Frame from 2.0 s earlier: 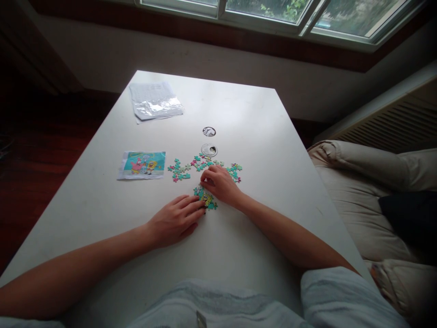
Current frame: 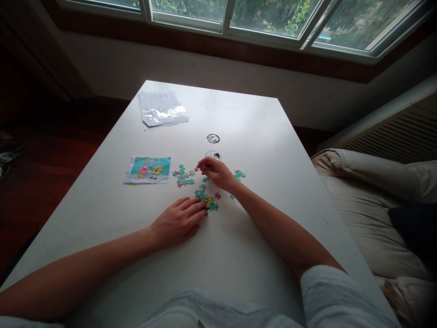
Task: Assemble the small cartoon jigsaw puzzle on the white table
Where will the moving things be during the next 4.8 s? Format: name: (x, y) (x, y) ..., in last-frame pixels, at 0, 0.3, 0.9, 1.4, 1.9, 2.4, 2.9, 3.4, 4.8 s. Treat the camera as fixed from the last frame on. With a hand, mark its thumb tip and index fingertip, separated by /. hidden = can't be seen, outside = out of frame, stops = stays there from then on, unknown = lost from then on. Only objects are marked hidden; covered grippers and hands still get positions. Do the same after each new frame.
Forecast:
teal jigsaw piece: (201, 169) (198, 172) (196, 179) (194, 181) (195, 185) (196, 185) stops
left hand: (198, 224)/(208, 214) (198, 224)/(208, 214) (198, 223)/(207, 213) (198, 223)/(207, 213) (198, 223)/(207, 213) (198, 222)/(207, 213) (198, 222)/(207, 213) (197, 222)/(207, 212) (204, 210)/(209, 195)
right hand: (202, 170)/(197, 169) (200, 172)/(196, 171) (198, 181)/(195, 181) (196, 181)/(189, 183) (197, 184)/(195, 186) (197, 183)/(195, 186) (196, 185)/(196, 185) (202, 174)/(202, 176) (249, 169)/(245, 169)

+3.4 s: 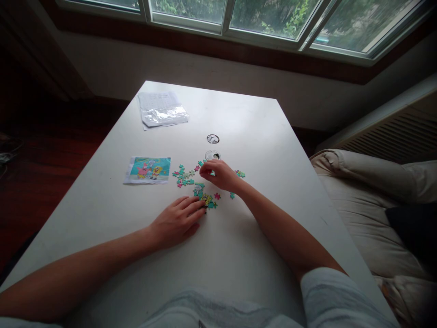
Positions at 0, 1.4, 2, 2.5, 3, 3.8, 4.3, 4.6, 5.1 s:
left hand: (197, 222)/(207, 212) (205, 210)/(209, 195) (200, 210)/(206, 192) (191, 200)/(195, 190) (181, 183)/(179, 182) (175, 181)/(177, 181) (178, 185)/(181, 186) (182, 186)/(184, 187) (182, 186)/(184, 187)
right hand: (202, 174)/(202, 176) (248, 169)/(245, 170) (246, 165)/(243, 165) (245, 168)/(242, 168) (244, 168)/(241, 169) (241, 169)/(238, 169) stops

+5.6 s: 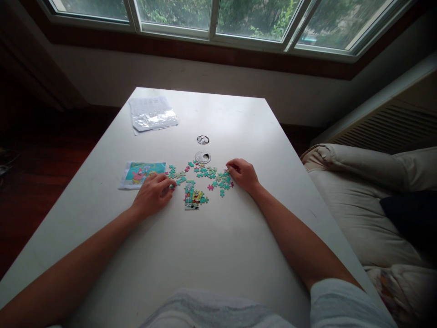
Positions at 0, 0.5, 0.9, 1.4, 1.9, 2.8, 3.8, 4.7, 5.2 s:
left hand: (169, 190)/(176, 186) (173, 188)/(176, 185) (173, 188)/(177, 186) (181, 200)/(187, 198) (177, 194)/(182, 191) (170, 185)/(174, 179) (175, 190)/(180, 179) (178, 193)/(184, 183) (174, 188)/(181, 185)

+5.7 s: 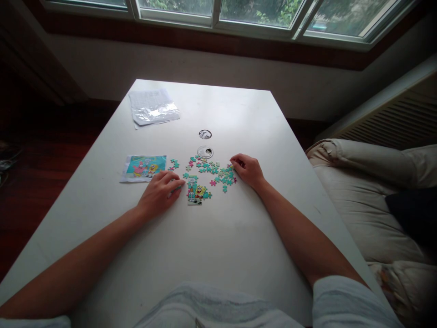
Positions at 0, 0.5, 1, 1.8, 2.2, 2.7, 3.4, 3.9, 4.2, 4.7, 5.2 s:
multicolored jigsaw piece: hidden hidden hidden hidden hidden (178, 183) (194, 195) (199, 198) (200, 198) stops
left hand: (179, 188)/(186, 184) (178, 188)/(182, 181) (180, 186)/(181, 180) (182, 187)/(185, 185) (180, 186)/(182, 183) (178, 187)/(179, 184) (192, 197)/(189, 199) (192, 208)/(197, 206) (192, 208)/(198, 205) (192, 209)/(201, 203) (192, 210)/(203, 202)
right hand: (233, 162)/(231, 162) (233, 163)/(231, 163) (233, 163)/(230, 163) (233, 163)/(230, 163) (233, 163)/(230, 163) (233, 163)/(230, 163) (199, 196)/(200, 197) (208, 199)/(204, 200) (207, 199)/(203, 201) (204, 198)/(203, 198) (205, 197)/(207, 194)

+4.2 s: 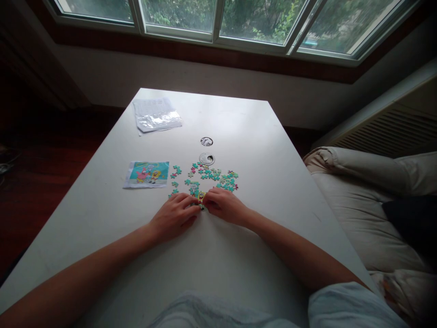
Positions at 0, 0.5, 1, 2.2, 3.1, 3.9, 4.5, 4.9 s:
left hand: (195, 214)/(201, 211) (194, 215)/(203, 210) (195, 216)/(205, 208) (201, 220)/(211, 209) (200, 225)/(210, 210) stops
right hand: (209, 205)/(205, 207) (207, 204)/(205, 204) (207, 203)/(209, 201) (226, 158)/(227, 162) (232, 159)/(232, 162) stops

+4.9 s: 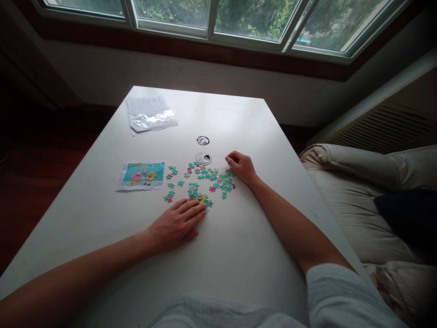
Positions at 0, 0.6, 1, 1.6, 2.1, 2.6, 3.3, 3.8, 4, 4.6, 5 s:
magenta and teal jigsaw piece: (234, 186) (234, 186) (234, 186) (232, 177) (235, 176) (231, 175) (234, 174) (234, 179) stops
left hand: (197, 230)/(208, 214) (194, 228)/(201, 206) (192, 217)/(199, 200) (197, 235)/(205, 227) (197, 234)/(206, 225) stops
right hand: (227, 159)/(228, 162) (227, 159)/(228, 162) (229, 172)/(233, 174) (235, 181)/(234, 180) (236, 180)/(238, 179) (235, 180)/(229, 176) (237, 179)/(233, 176) (237, 182)/(236, 179) (235, 180)/(233, 176) (237, 181)/(235, 179) (237, 182)/(235, 179)

